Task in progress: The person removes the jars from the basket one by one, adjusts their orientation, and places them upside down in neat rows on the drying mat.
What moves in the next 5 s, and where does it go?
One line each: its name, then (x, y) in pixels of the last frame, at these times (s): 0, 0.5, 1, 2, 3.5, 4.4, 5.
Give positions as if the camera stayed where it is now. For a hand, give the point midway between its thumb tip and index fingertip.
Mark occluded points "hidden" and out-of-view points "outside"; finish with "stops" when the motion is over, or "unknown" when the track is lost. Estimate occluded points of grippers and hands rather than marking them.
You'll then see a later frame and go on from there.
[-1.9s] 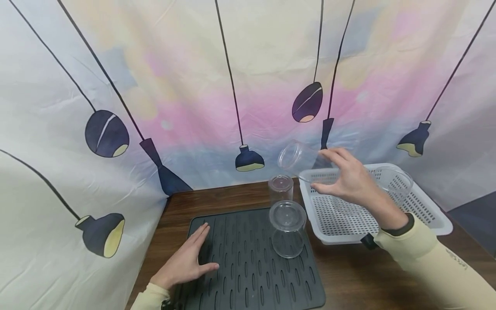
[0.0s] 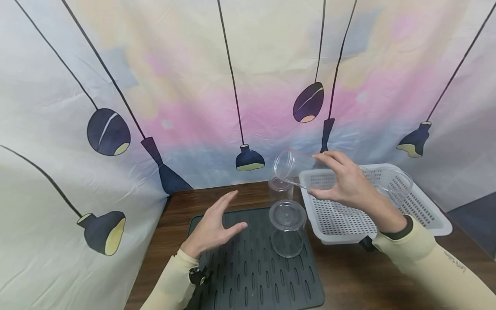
tall clear plastic jar: (310, 174) (308, 174) (307, 175) (301, 179) (295, 187) (293, 189) (293, 191)
left hand: (236, 207) (242, 202) (244, 197) (251, 189) (259, 188) (261, 189) (263, 191)
right hand: (305, 175) (303, 177) (303, 177) (297, 181) (292, 190) (290, 193) (290, 194)

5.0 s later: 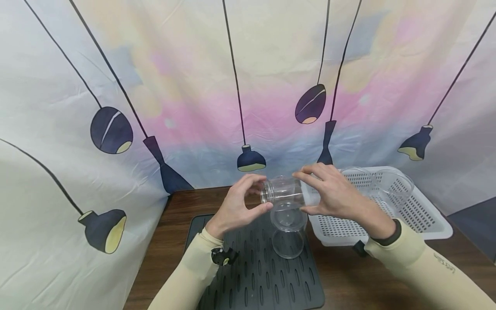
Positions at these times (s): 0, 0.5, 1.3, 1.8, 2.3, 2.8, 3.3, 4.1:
right hand: (292, 195) (291, 194) (299, 182) (309, 174) (318, 169) (321, 170) (319, 174) (317, 176)

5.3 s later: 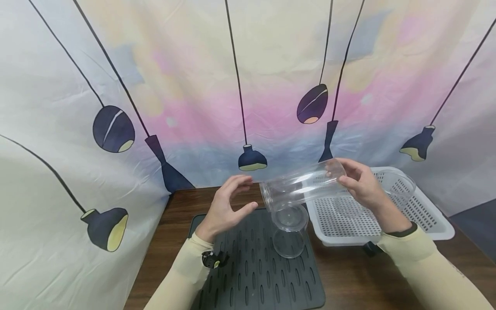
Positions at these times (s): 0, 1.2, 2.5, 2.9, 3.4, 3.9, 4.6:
tall clear plastic jar: (303, 185) (301, 202) (301, 219) (303, 224) (305, 232) (303, 236) (297, 252)
left hand: (249, 191) (240, 201) (226, 220) (224, 224) (222, 227) (222, 233) unknown
right hand: (327, 170) (324, 178) (313, 194) (311, 199) (304, 211) (300, 220) (289, 236)

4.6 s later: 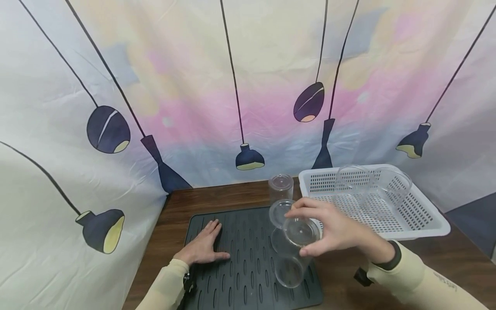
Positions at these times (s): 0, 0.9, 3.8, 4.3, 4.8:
tall clear plastic jar: (295, 251) (295, 255) (296, 261) stops
right hand: (286, 235) (282, 241) (282, 249) (285, 236) (293, 220)

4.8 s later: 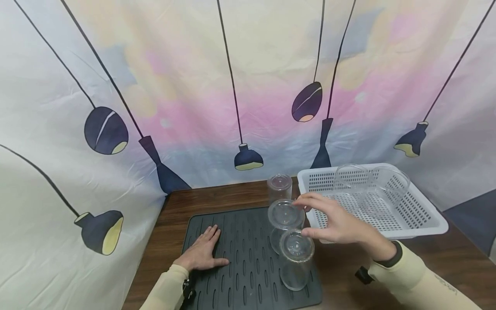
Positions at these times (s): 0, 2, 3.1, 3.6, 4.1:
right hand: (291, 219) (335, 171) (343, 171) stops

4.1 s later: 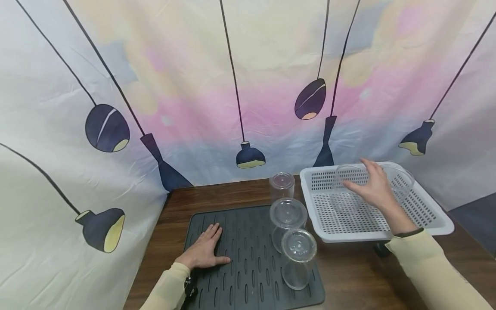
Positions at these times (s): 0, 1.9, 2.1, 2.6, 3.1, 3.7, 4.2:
wide clear plastic tub: (348, 189) (335, 191) (335, 192) (337, 187) (342, 183) (342, 179) (343, 175)
right hand: (348, 170) (336, 184) (337, 183) (339, 178) (341, 175) (341, 171) (342, 167)

